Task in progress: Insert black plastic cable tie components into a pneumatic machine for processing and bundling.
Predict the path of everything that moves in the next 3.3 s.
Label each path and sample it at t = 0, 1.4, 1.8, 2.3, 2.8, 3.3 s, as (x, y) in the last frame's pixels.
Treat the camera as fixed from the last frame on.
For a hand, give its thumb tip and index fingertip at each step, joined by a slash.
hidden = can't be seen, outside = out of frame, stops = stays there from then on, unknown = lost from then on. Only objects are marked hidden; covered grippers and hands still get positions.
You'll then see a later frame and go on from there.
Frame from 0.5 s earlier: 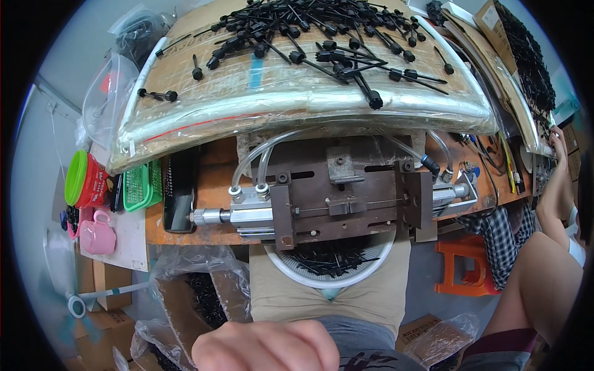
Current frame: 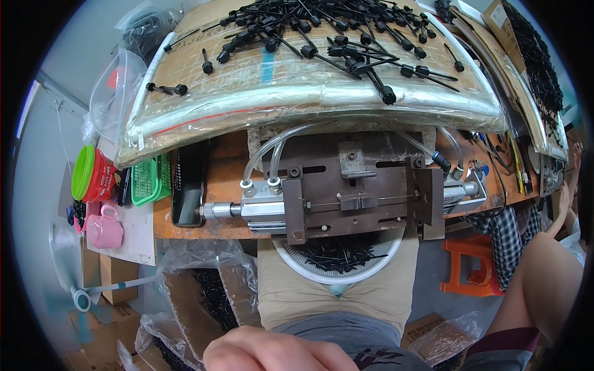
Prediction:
bunch of black plastic cable tie components: (360, 59) (360, 59) (360, 59) (361, 50) (375, 44) (414, 82)
left hand: outside (166, 368)/(151, 362) outside unknown

